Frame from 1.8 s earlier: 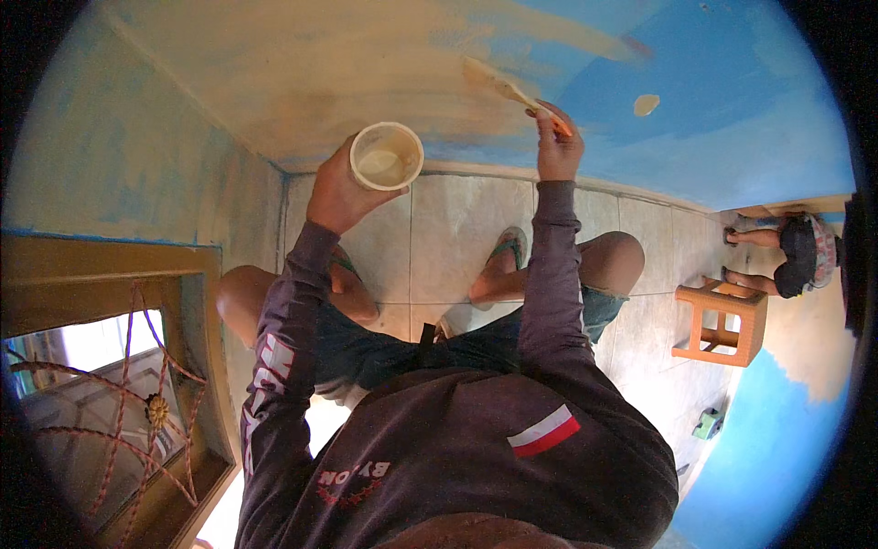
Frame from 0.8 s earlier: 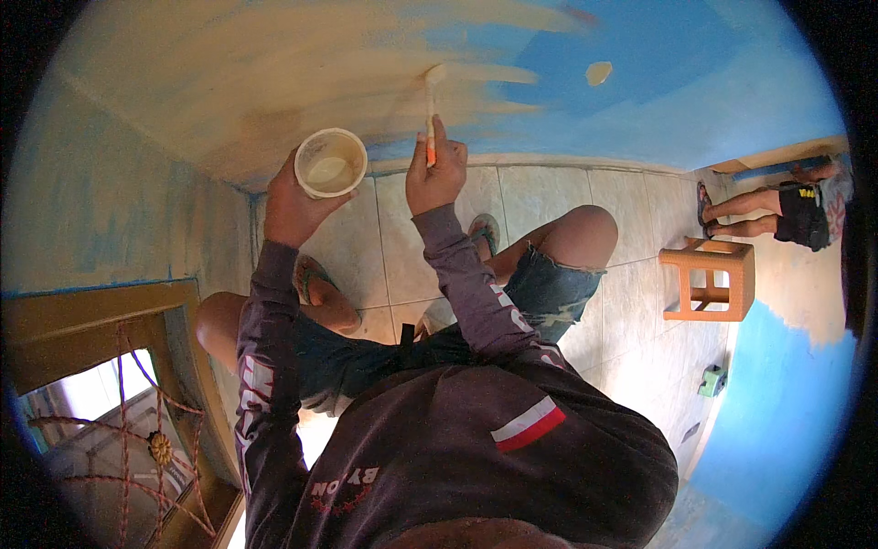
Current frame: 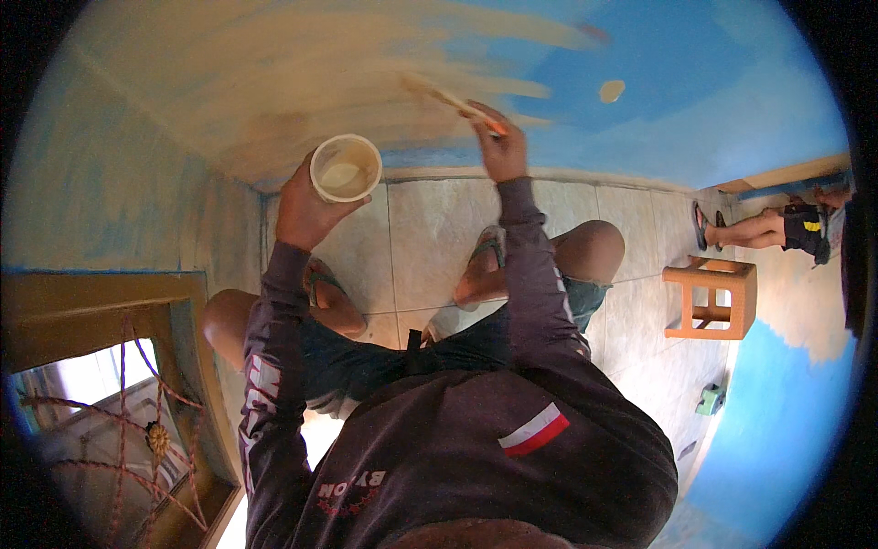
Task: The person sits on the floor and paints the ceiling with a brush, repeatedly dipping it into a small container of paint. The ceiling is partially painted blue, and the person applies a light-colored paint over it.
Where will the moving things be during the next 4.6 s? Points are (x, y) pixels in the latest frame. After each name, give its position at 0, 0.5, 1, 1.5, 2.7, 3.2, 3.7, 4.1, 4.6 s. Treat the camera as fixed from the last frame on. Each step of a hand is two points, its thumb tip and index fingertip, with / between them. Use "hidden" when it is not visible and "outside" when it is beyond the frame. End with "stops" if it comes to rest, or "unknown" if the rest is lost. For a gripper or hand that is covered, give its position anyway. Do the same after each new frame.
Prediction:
orange-handled paintbrush: (460, 106) (614, 138) (512, 125) (503, 113) (466, 129) (628, 156) (536, 131) (514, 119) (648, 157)
right hand: (473, 119)/(470, 104) (622, 155)/(623, 147) (500, 149)/(515, 137) (518, 137)/(517, 126) (477, 154)/(479, 136) (628, 171)/(627, 164) (527, 150)/(539, 140) (529, 142)/(526, 130) (645, 171)/(642, 164)

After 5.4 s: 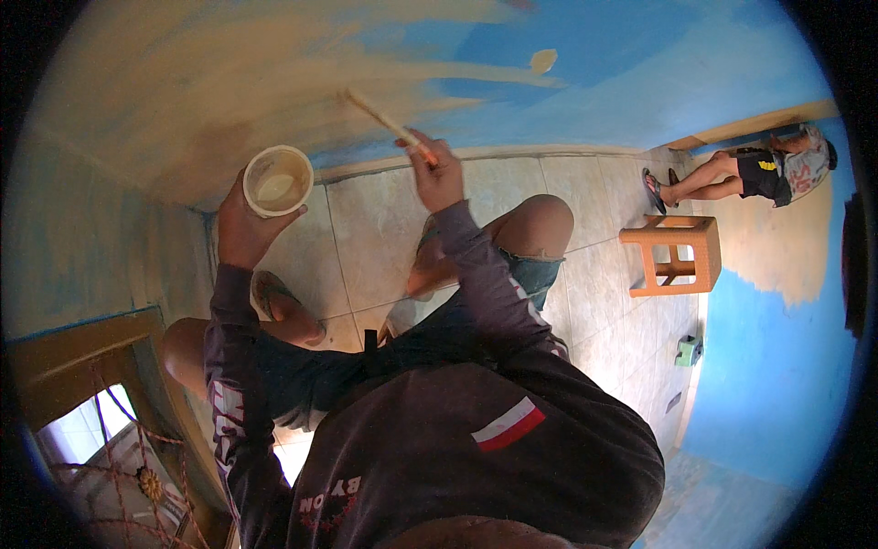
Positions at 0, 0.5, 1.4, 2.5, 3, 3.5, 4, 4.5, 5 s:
white plastic paint cup: (277, 181) (279, 180) (281, 182) (280, 181) (282, 179) (285, 180) (306, 198) (348, 228) (356, 227)
orange-handled paintbrush: (392, 126) (569, 108) (377, 98) (352, 122) (528, 89) (427, 116) (371, 186) (388, 214) (375, 213)
left hand: (301, 208)/(267, 164) (302, 204)/(269, 161) (305, 207)/(273, 161) (302, 206)/(269, 164) (303, 208)/(270, 162) (306, 208)/(274, 163) (326, 225)/(299, 178) (363, 250)/(342, 202) (366, 253)/(345, 202)
right hand: (410, 150)/(408, 133) (580, 129)/(576, 122) (406, 117)/(401, 98) (378, 144)/(375, 121) (536, 112)/(534, 103) (445, 140)/(442, 127) (399, 184)/(391, 174) (408, 206)/(406, 197) (381, 211)/(384, 200)

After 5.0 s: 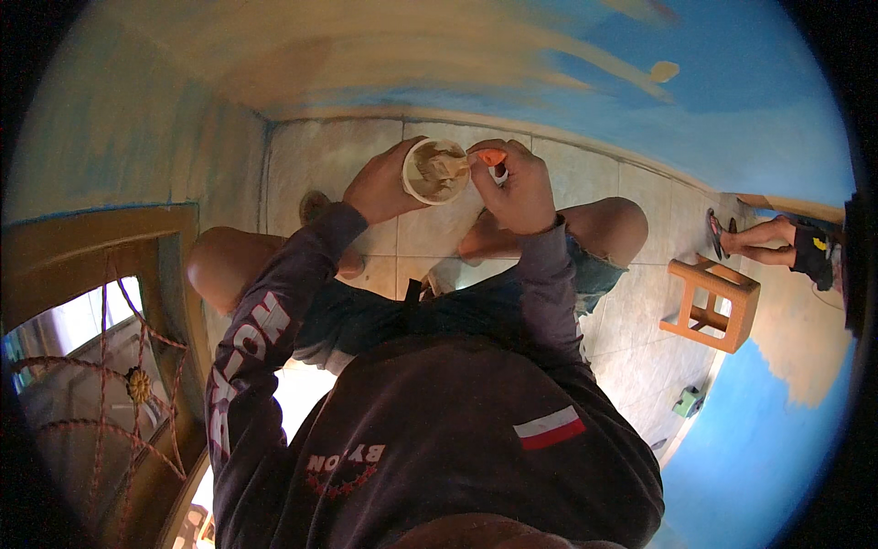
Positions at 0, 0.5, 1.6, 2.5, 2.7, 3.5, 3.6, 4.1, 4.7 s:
white plastic paint cup: (435, 172) (437, 167) (429, 158) (399, 130) (392, 124) (307, 128) (301, 131) (302, 130) (359, 132)
orange-handled paintbrush: (464, 163) (467, 153) (472, 150) (467, 142) (453, 134) (372, 101) (366, 94) (360, 94) (492, 108)
left hand: (437, 201)/(429, 143) (439, 198)/(431, 139) (436, 189)/(422, 131) (418, 160)/(394, 107) (411, 153)/(384, 105) (333, 142)/(296, 119) (328, 143)/(290, 122) (331, 143)/(291, 122) (382, 151)/(348, 115)
right hand: (472, 163)/(476, 153) (481, 154)/(483, 144) (498, 147)/(494, 141) (504, 159)/(498, 148) (492, 164)/(485, 150) (396, 120)/(388, 118) (390, 112)/(384, 111) (384, 107)/(380, 97) (508, 126)/(509, 118)

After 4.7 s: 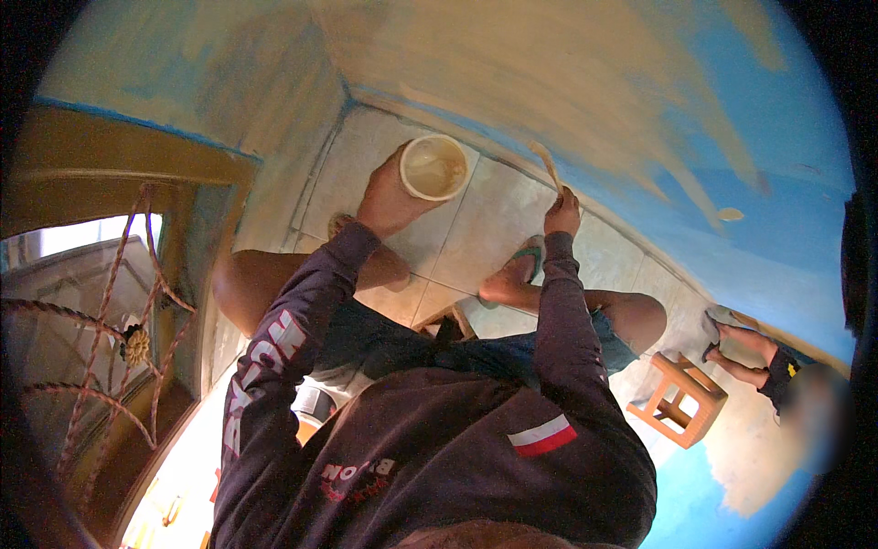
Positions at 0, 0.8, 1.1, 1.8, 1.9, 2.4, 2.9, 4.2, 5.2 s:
white plastic paint cup: (434, 167) (452, 185) (456, 188) (447, 161) (449, 158) (441, 155) (452, 163) (492, 187) (466, 133)
orange-handled paintbrush: (551, 172) (591, 209) (540, 192) (386, 100) (386, 99) (408, 102) (457, 115) (488, 143) (390, 90)
left hand: (449, 196)/(427, 146) (462, 215)/(448, 159) (465, 217)/(453, 160) (460, 194)/(434, 127) (457, 188)/(431, 121) (458, 180)/(428, 113) (462, 194)/(439, 126) (496, 218)/(486, 157) (478, 169)/(450, 88)
right hand: (560, 194)/(562, 186) (590, 231)/(593, 227) (538, 203)/(541, 195) (406, 120)/(403, 107) (404, 115)/(402, 102) (427, 134)/(428, 121) (467, 153)/(468, 143) (544, 199)/(544, 190) (401, 111)/(400, 101)

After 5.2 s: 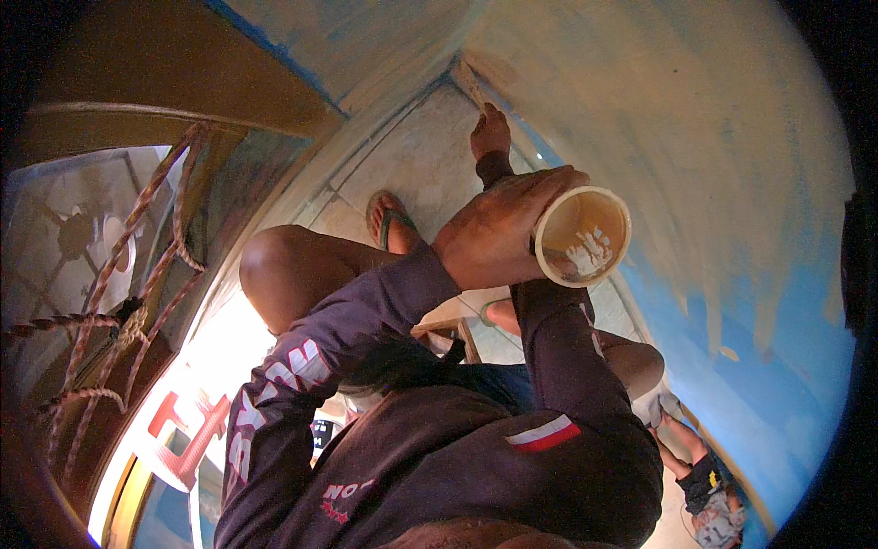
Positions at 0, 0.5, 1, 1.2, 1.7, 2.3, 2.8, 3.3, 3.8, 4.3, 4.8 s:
white plastic paint cup: (580, 237) (576, 245) (578, 253) (579, 258) (577, 284) (573, 337) (573, 312) (590, 277) (592, 268) (592, 266) (603, 284)
orange-handled paintbrush: (475, 89) (480, 98) (512, 139) (523, 146) (554, 176) (577, 217) (542, 188) (472, 105) (466, 94) (474, 106) (504, 132)
left hand: (573, 276)/(588, 182) (566, 281)/(587, 199) (565, 289)/(585, 206) (565, 291)/(587, 214) (570, 315)/(592, 252) (560, 361)/(591, 310) (562, 337)/(588, 278) (577, 306)/(600, 239) (580, 304)/(602, 213) (580, 303)/(603, 218) (586, 315)/(615, 242)
right hand: (478, 116)/(480, 104) (491, 132)/(495, 117) (521, 166)/(526, 152) (533, 183)/(540, 170) (563, 234)/(570, 223) (573, 270)/(580, 262) (543, 225)/(549, 214) (479, 129)/(482, 114) (473, 116)/(475, 100) (482, 133)/(486, 119) (507, 160)/(512, 147)

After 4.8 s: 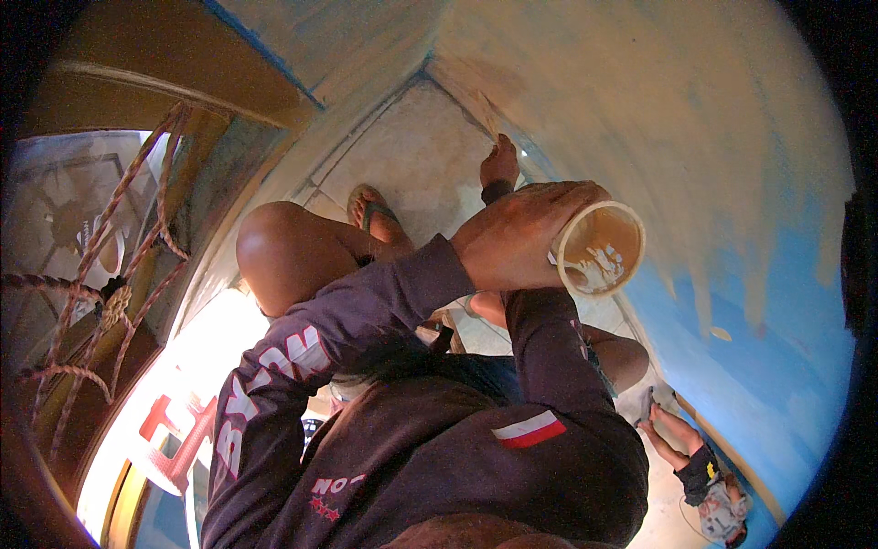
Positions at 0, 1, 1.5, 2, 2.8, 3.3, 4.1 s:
white plastic paint cup: (599, 248) (602, 255) (606, 246) (613, 257) (607, 249) (605, 250) (605, 273)
orange-handled paintbrush: (491, 121) (484, 112) (491, 110) (507, 138) (495, 114) (516, 145) (533, 177)
left hand: (584, 282)/(609, 207) (584, 283)/(608, 217) (585, 276)/(611, 211) (595, 281)/(611, 225) (591, 275)/(606, 219) (585, 278)/(604, 214) (587, 297)/(606, 239)
right hand: (494, 148)/(499, 135) (484, 140)/(488, 123) (495, 137)/(499, 122) (505, 165)/(506, 148) (498, 142)/(500, 126) (523, 177)/(526, 165) (533, 207)/(537, 195)

